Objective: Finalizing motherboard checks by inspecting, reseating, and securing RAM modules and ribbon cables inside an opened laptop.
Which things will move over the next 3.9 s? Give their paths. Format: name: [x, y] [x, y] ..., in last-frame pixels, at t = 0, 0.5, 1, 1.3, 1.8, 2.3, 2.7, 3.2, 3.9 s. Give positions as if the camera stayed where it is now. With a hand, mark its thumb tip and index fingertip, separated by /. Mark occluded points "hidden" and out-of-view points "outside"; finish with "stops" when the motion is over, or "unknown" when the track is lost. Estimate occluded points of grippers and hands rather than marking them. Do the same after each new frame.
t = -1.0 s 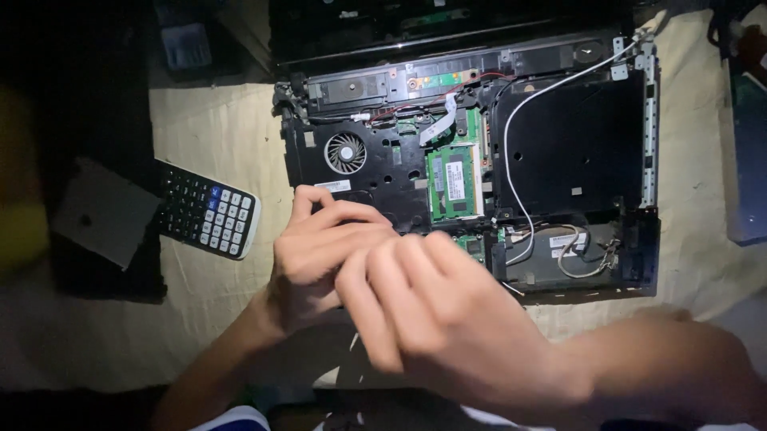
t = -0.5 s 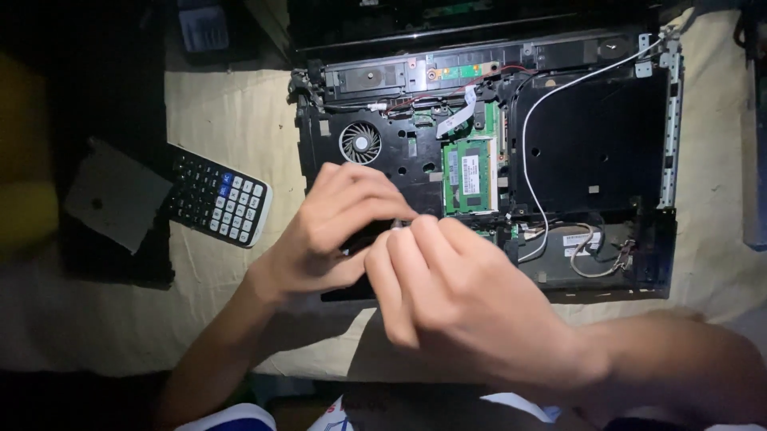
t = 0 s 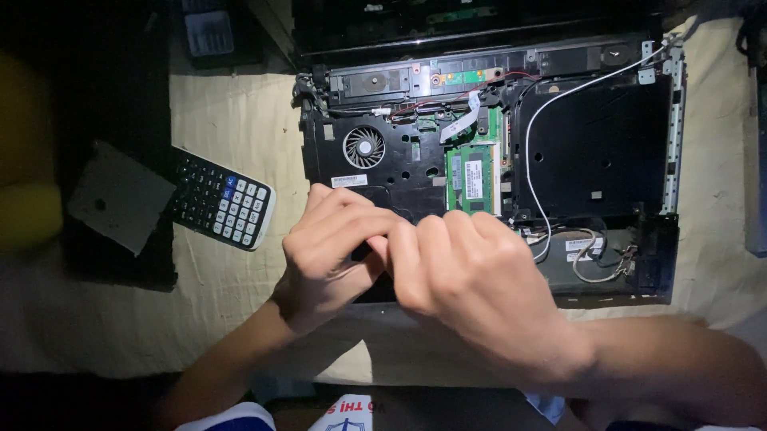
left hand: [383, 221]/[399, 231] [398, 229]/[414, 230] [394, 232]/[396, 225] [392, 226]/[398, 237] [403, 233]/[427, 219] [400, 231]/[399, 224] [392, 226]/[402, 225] [313, 189]/[327, 168] [271, 164]/[330, 168]
right hand: [386, 234]/[429, 269] [401, 254]/[426, 273] [405, 228]/[425, 266] [400, 230]/[414, 244] [412, 247]/[420, 254] [416, 221]/[438, 267] [401, 237]/[418, 262] [418, 239]/[420, 269] [445, 242]/[420, 250]

